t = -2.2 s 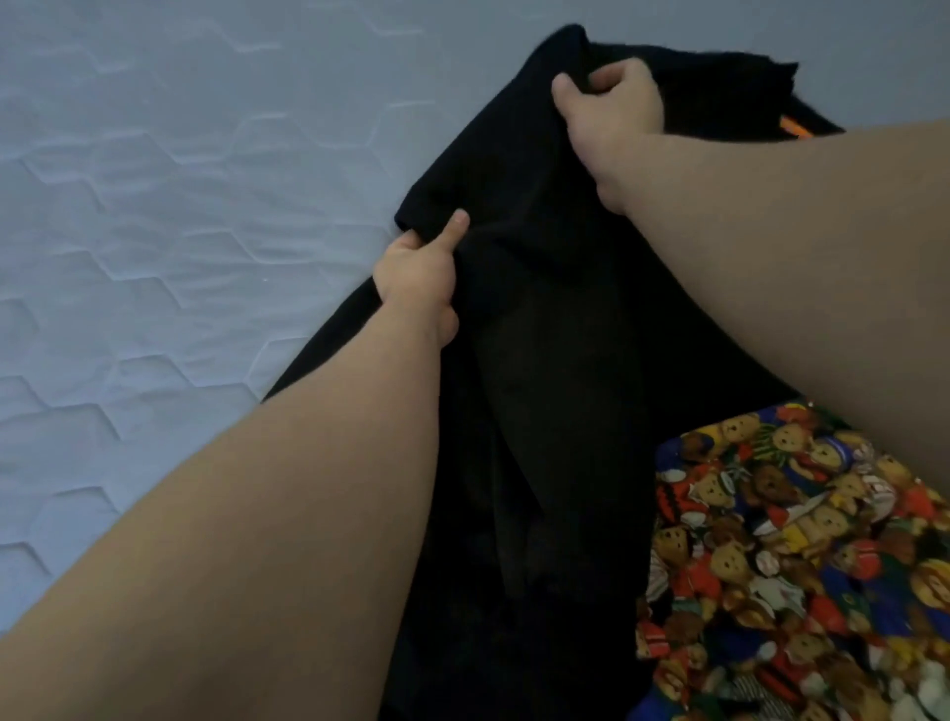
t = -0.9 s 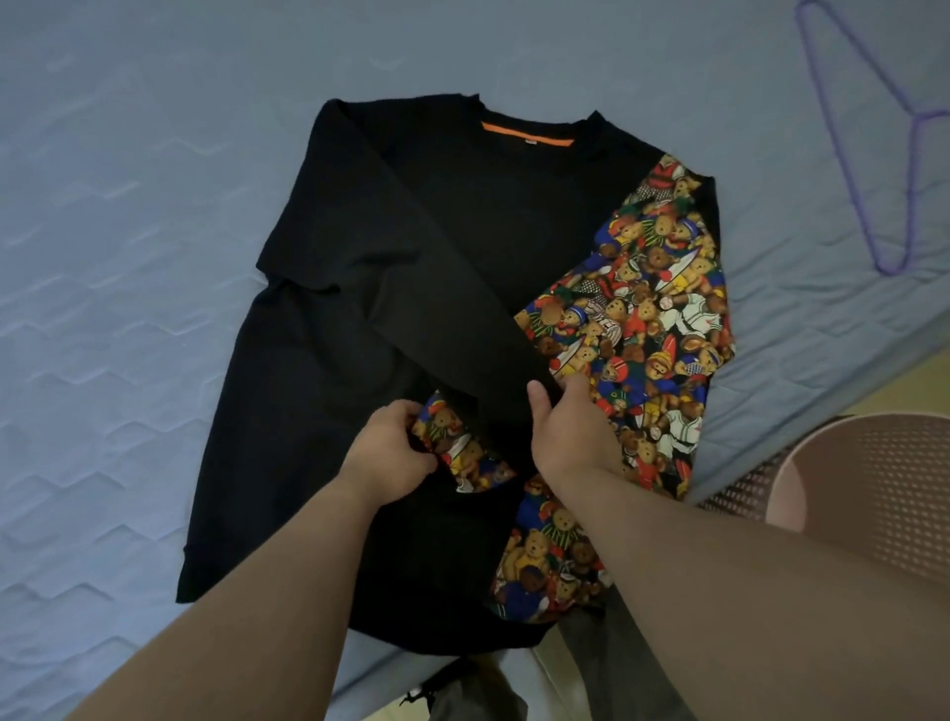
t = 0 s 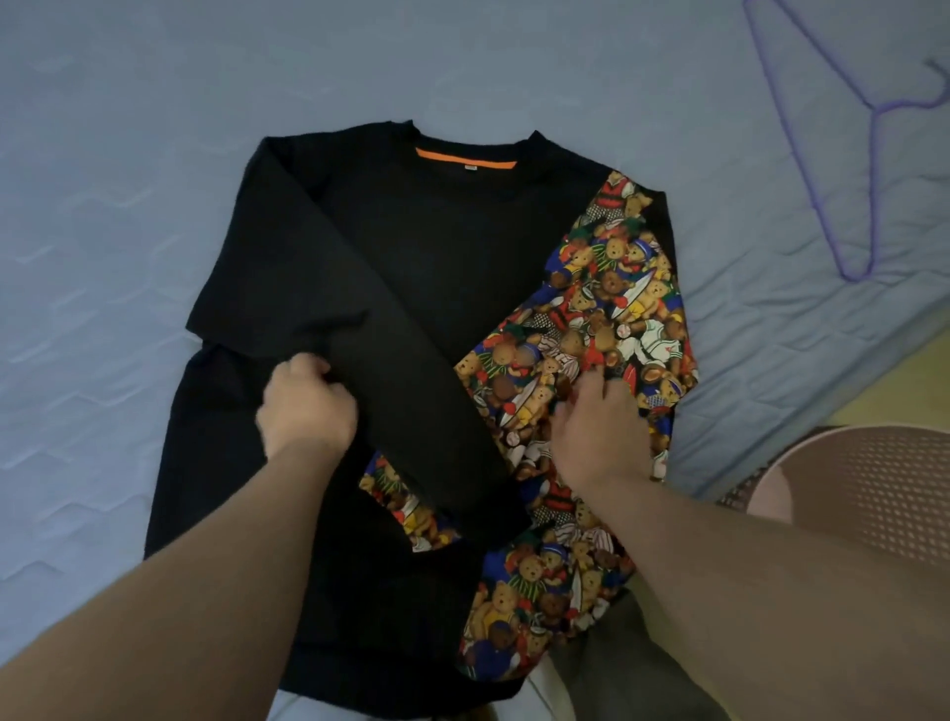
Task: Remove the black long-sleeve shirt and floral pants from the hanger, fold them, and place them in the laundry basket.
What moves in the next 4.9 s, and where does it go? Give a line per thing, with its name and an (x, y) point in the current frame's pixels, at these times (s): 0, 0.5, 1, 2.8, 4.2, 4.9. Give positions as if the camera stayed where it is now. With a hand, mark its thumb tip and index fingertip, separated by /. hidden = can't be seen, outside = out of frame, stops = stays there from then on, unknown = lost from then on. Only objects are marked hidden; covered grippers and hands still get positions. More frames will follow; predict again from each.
black long-sleeve shirt with bear print: (438, 409) (421, 420) (408, 456) (383, 646) (449, 436) (332, 60)
left hand: (332, 387)/(322, 363) (205, 608)/(172, 606) (180, 661)/(180, 652) outside (318, 331)/(321, 300) outside
right hand: (562, 400)/(581, 387) (578, 550)/(625, 560) (540, 711)/(562, 702) (801, 599)/(777, 544) (547, 350)/(562, 317) (727, 10)/outside

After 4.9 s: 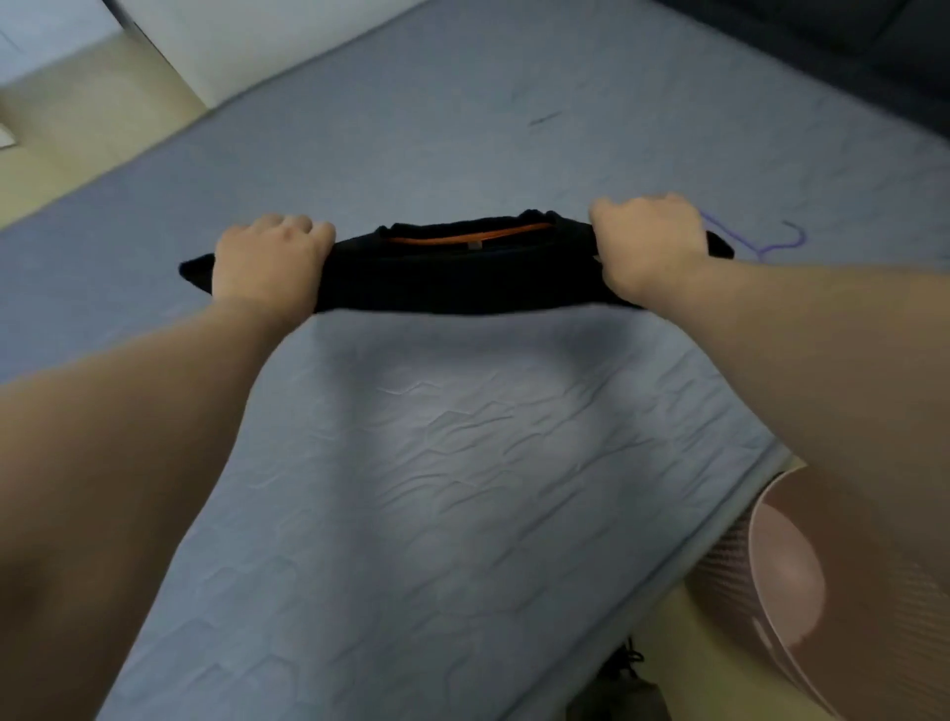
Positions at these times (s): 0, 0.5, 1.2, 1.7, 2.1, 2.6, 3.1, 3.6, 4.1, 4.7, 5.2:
black long-sleeve shirt with bear print: (468, 275) (476, 461) (484, 519) (579, 531) (609, 555) (622, 543) (691, 507) (609, 457) (529, 504) (518, 535) (508, 540)
left hand: (297, 269)/(307, 253) (362, 561)/(387, 533) (364, 673)/(387, 614) (588, 476)/(608, 444) (657, 452)/(696, 442) (654, 424)/(655, 413) (781, 380)/(772, 386) (600, 406)/(581, 398) (463, 487)/(459, 498) (518, 419)/(507, 390) (509, 437)/(497, 408)
right hand: (620, 244)/(613, 232) (591, 528)/(579, 516) (604, 646)/(588, 611) (648, 549)/(679, 538) (639, 558)/(644, 557) (691, 531)/(690, 526) (806, 487)/(813, 491) (592, 539)/(608, 544) (492, 612)/(498, 599) (525, 454)/(536, 414) (518, 486)/(529, 441)

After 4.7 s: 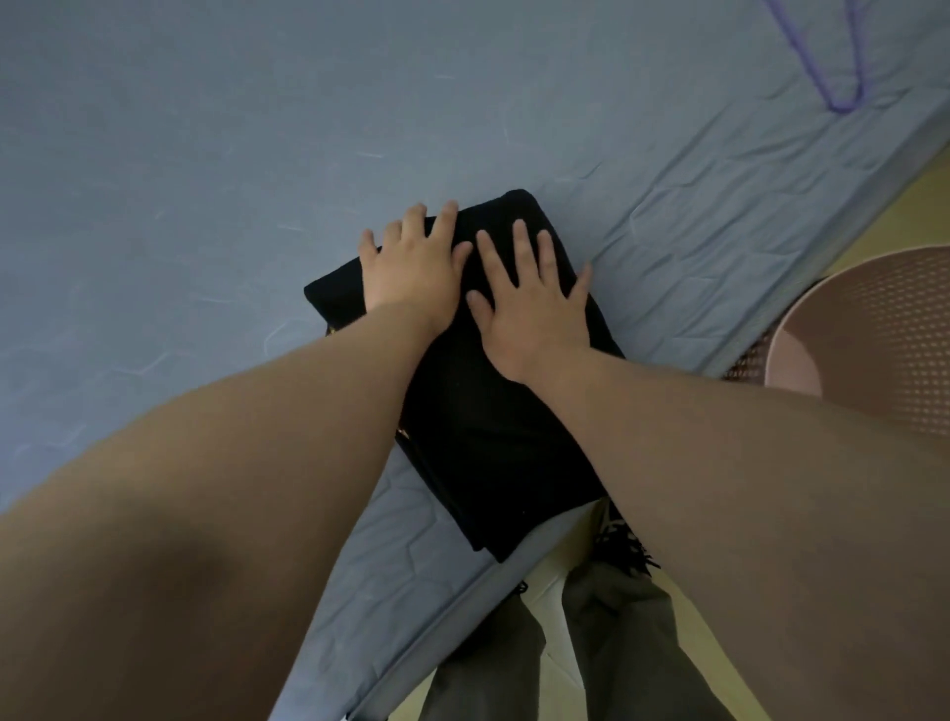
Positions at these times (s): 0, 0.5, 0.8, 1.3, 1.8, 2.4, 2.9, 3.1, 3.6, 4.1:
black long-sleeve shirt with bear print: (475, 394) (467, 398) (506, 348) (494, 377) (504, 382) (504, 369) (496, 363) (499, 366) (510, 362) outside
left hand: (463, 239)/(445, 199) (459, 271)/(441, 233) (483, 310)/(499, 261) (474, 312)/(430, 241) (421, 322)/(371, 293) (406, 333)/(348, 334) (403, 305)/(365, 305) (374, 309)/(359, 297) (383, 290)/(394, 279) (762, 171)/(781, 233)
right hand: (475, 289)/(487, 230) (473, 333)/(485, 273) (449, 432)/(473, 369) (510, 550)/(517, 538) (549, 614)/(558, 622) (546, 487)/(568, 518) (507, 492)/(528, 514) (500, 485)/(515, 509) (527, 486)/(514, 487) outside

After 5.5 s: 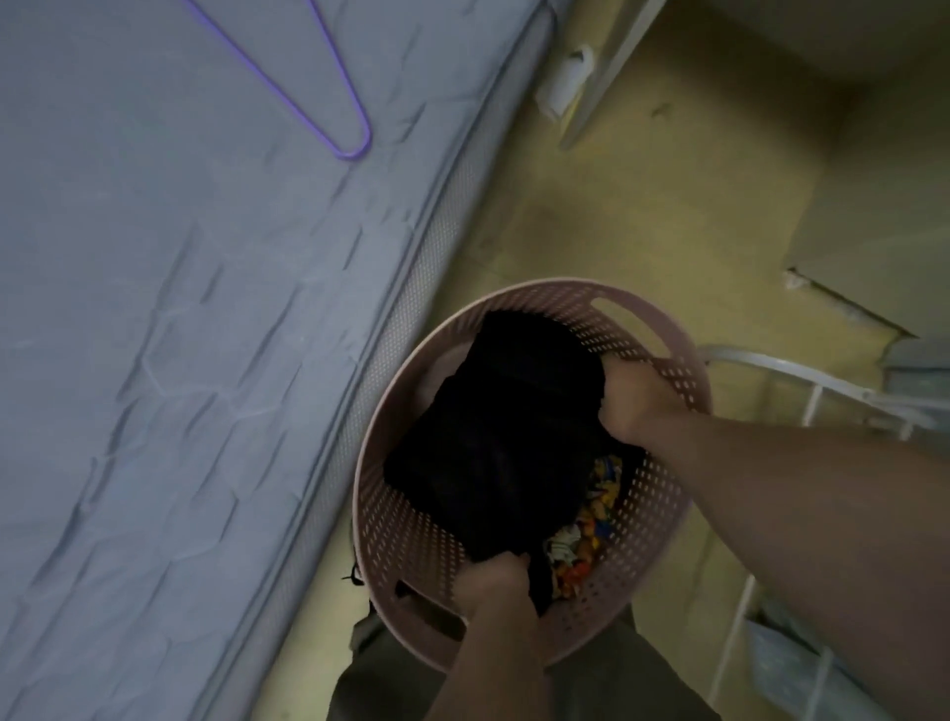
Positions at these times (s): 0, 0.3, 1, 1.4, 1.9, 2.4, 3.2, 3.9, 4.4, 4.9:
black long-sleeve shirt with bear print: (512, 446) (491, 426) (476, 426) (505, 460) (483, 443) (485, 448) (472, 410) (480, 410) (483, 418) (481, 428)
right hand: (605, 403)/(599, 385) (577, 395)/(571, 375) (516, 364)/(534, 341) (475, 399)/(473, 392) (516, 427)/(492, 374) (488, 393)/(469, 365) (511, 432)/(490, 403) (537, 450)/(525, 419) (537, 453)/(534, 416) (517, 430)/(482, 382)

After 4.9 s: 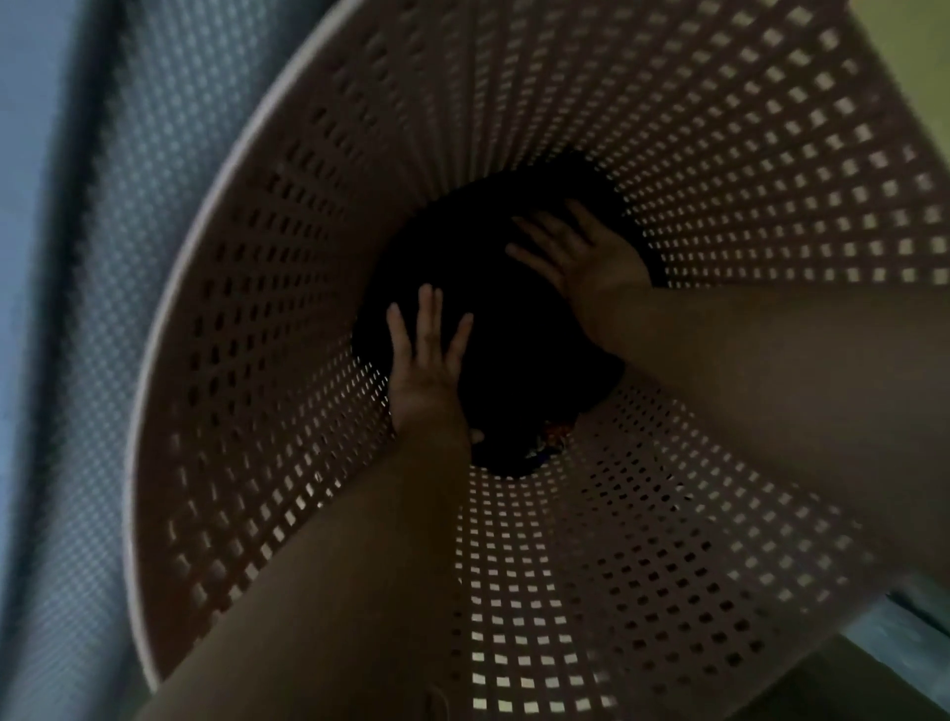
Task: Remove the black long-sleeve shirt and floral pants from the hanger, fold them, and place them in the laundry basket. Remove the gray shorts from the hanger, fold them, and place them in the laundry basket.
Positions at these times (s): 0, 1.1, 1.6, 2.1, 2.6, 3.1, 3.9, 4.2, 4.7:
black long-sleeve shirt with bear print: (505, 320) (529, 433) stops

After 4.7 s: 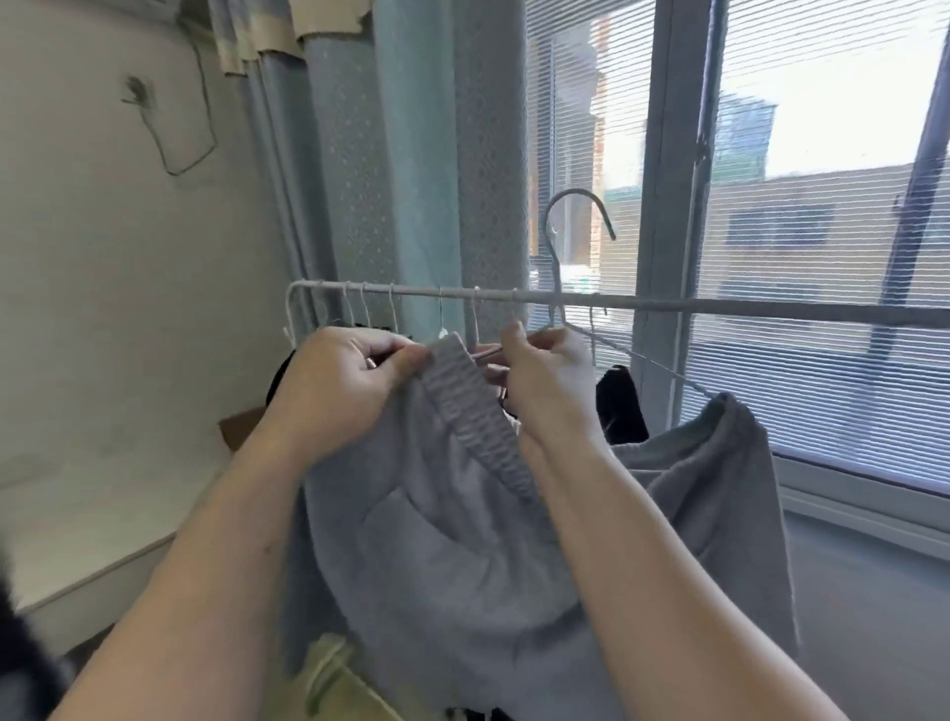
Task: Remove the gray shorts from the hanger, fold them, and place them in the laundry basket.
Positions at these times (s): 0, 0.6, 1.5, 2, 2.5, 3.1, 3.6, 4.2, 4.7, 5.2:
gray shorts: (505, 550) (244, 618) outside outside outside outside outside outside outside outside
white wire hanger: (579, 349) (373, 417) (142, 610) (27, 688) outside outside outside outside stops
left hand: (427, 348)/(431, 366) outside outside/(89, 679) outside outside outside outside outside outside unknown
right hand: (511, 324)/(502, 346) (342, 399)/(331, 414) (157, 584)/(142, 556) outside outside outside outside outside outside outside

